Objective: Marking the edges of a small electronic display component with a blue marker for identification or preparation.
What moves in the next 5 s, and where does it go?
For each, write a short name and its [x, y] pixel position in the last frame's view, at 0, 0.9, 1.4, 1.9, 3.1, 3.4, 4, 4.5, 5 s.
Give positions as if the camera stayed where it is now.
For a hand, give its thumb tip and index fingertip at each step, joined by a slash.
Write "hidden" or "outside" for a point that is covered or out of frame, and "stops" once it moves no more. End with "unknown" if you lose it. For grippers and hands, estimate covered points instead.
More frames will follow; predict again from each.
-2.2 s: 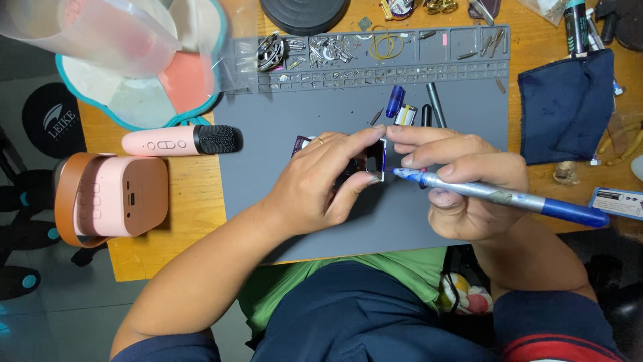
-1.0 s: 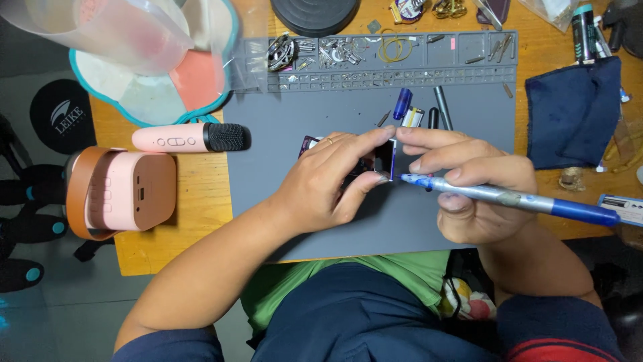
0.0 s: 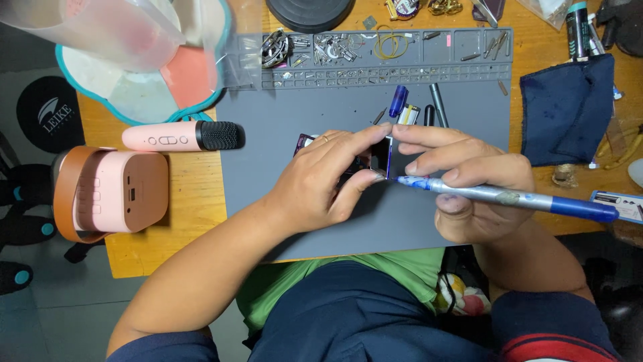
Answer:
blue and silver marker: [505, 197] [520, 192] [517, 200] [514, 202] [504, 209] [506, 206] [509, 198] [502, 204] [509, 205]
left hand: [376, 173]/[380, 127] [378, 178]/[393, 134] stops
right hand: [439, 195]/[454, 174] [455, 189]/[480, 162] [450, 190]/[474, 171] [446, 194]/[472, 173] [437, 192]/[465, 177] [442, 194]/[467, 177] [449, 184]/[474, 168] [436, 178]/[466, 173] [444, 197]/[461, 177]

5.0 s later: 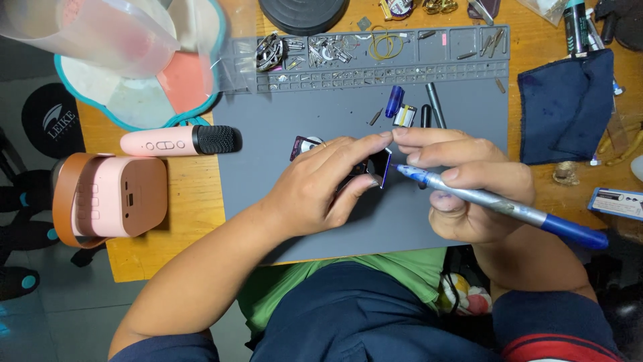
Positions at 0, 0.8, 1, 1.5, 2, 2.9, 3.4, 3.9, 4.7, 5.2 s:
blue and silver marker: [500, 204] [500, 203] [505, 205] [501, 204] [515, 162] [434, 147] [447, 140] [434, 148] [422, 152] [489, 132]
small square display panel: [378, 165] [379, 167] [379, 167] [380, 168] [382, 173] [388, 175] [397, 158] [381, 164] [371, 162] [358, 154]
left hand: [372, 178]/[382, 134] [373, 180]/[383, 137] [373, 179]/[383, 139] [373, 180]/[383, 140] [378, 181]/[392, 146] [380, 176]/[402, 164] [346, 163]/[372, 120] [383, 191]/[376, 125] [362, 169]/[354, 154] [354, 169]/[350, 155]
right hand: [436, 197]/[452, 178] [437, 184]/[461, 173] [432, 192]/[456, 179] [436, 177]/[465, 172] [479, 150]/[493, 135] [408, 188]/[408, 134] [417, 176]/[425, 122] [395, 193]/[419, 131] [373, 192]/[411, 135] [444, 165]/[486, 112]

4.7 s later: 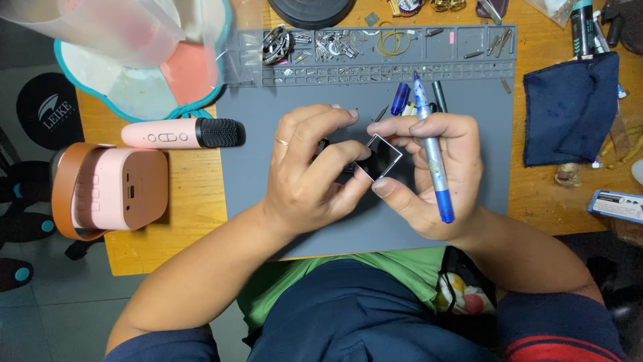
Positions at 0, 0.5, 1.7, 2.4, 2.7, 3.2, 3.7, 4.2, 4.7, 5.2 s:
blue and silver marker: [432, 149] [504, 130] [477, 201] [469, 211] [469, 210] [473, 212] [476, 209] [478, 213] [477, 214] [477, 219]
small square display panel: [379, 158] [367, 149] [357, 160] [365, 161] stops
left hand: [370, 165]/[362, 149] [362, 164]/[358, 150] [345, 156]/[362, 156] [354, 158]/[373, 156] [355, 159]/[374, 154] [356, 158]/[374, 155] [356, 159]/[374, 157] [355, 158]/[374, 155] stops
right hand: [380, 188]/[422, 131] [455, 163]/[501, 109] [427, 181]/[437, 171] [414, 194]/[422, 178] [409, 189]/[422, 176] [416, 200]/[421, 181] [417, 198]/[426, 178] [418, 204]/[422, 182] [418, 209]/[423, 181] [413, 214]/[414, 187]

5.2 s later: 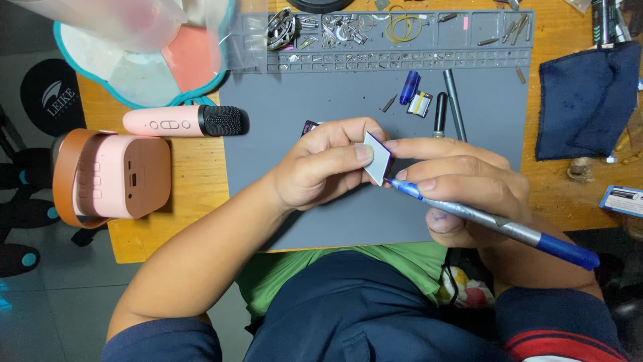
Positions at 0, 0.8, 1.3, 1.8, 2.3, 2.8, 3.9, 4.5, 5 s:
blue and silver marker: [492, 221] [490, 222] [496, 221] [547, 213] [499, 200] [484, 205] [477, 209] stops
small square display panel: [377, 158] [376, 157] [376, 157] [368, 139] [365, 144] [369, 155] stops
left hand: [365, 153]/[379, 154] [364, 152]/[381, 152] [364, 152]/[381, 152] [359, 151]/[372, 125] [357, 150]/[369, 142] stops
right hand: [425, 215]/[426, 188] [424, 216]/[427, 190] [431, 223]/[428, 193] [497, 206]/[504, 177] [450, 196]/[457, 164] [430, 202]/[442, 175] [420, 198]/[433, 177] [411, 198]/[425, 178] [414, 200]/[426, 179]

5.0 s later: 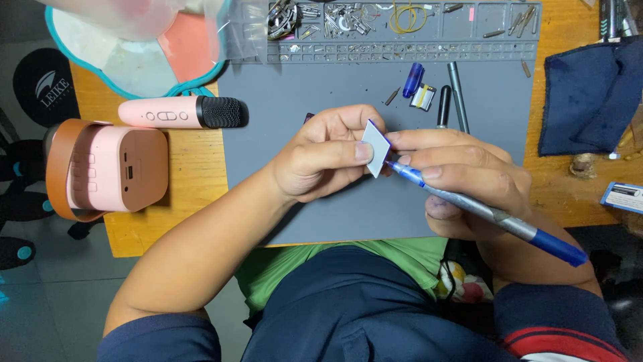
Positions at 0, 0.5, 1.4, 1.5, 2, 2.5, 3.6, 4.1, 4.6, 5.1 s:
blue and silver marker: [486, 210] [484, 214] [485, 217] [498, 215] [532, 210] [510, 204] [475, 208] stops
small square display panel: [376, 148] [376, 147] [375, 148] [374, 144] [362, 140] [369, 147] stops
left hand: [364, 154]/[377, 139] [363, 153]/[376, 141] [364, 153]/[377, 144] [362, 151]/[376, 136] [360, 145]/[364, 136] [362, 153]/[368, 127] stops
right hand: [420, 196]/[432, 175] [419, 206]/[426, 180] [417, 211]/[425, 186] [430, 195]/[437, 181] [473, 194]/[487, 173] [446, 186]/[469, 170] [418, 195]/[431, 171] [417, 196]/[431, 172] stops

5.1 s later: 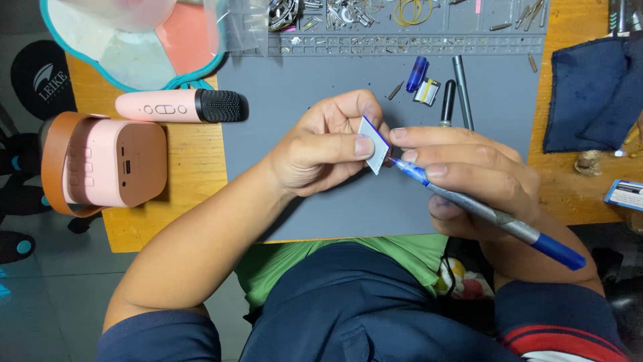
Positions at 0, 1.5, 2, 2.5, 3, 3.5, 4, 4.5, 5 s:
blue and silver marker: [486, 211] [484, 218] [483, 219] [520, 214] [538, 209] [510, 203] [505, 205] [506, 205] [510, 204]
left hand: [365, 149]/[371, 124] [362, 151]/[372, 123] [362, 149]/[372, 121] [368, 144]/[384, 96] [368, 140]/[376, 122] [365, 158]/[376, 134] stops
right hand: [424, 199]/[434, 174] [417, 213]/[422, 180] [415, 214]/[420, 182] [452, 192]/[463, 175] [476, 194]/[486, 166] [442, 200]/[446, 171] [435, 198]/[441, 174] [440, 201]/[442, 174] [441, 197]/[442, 174]

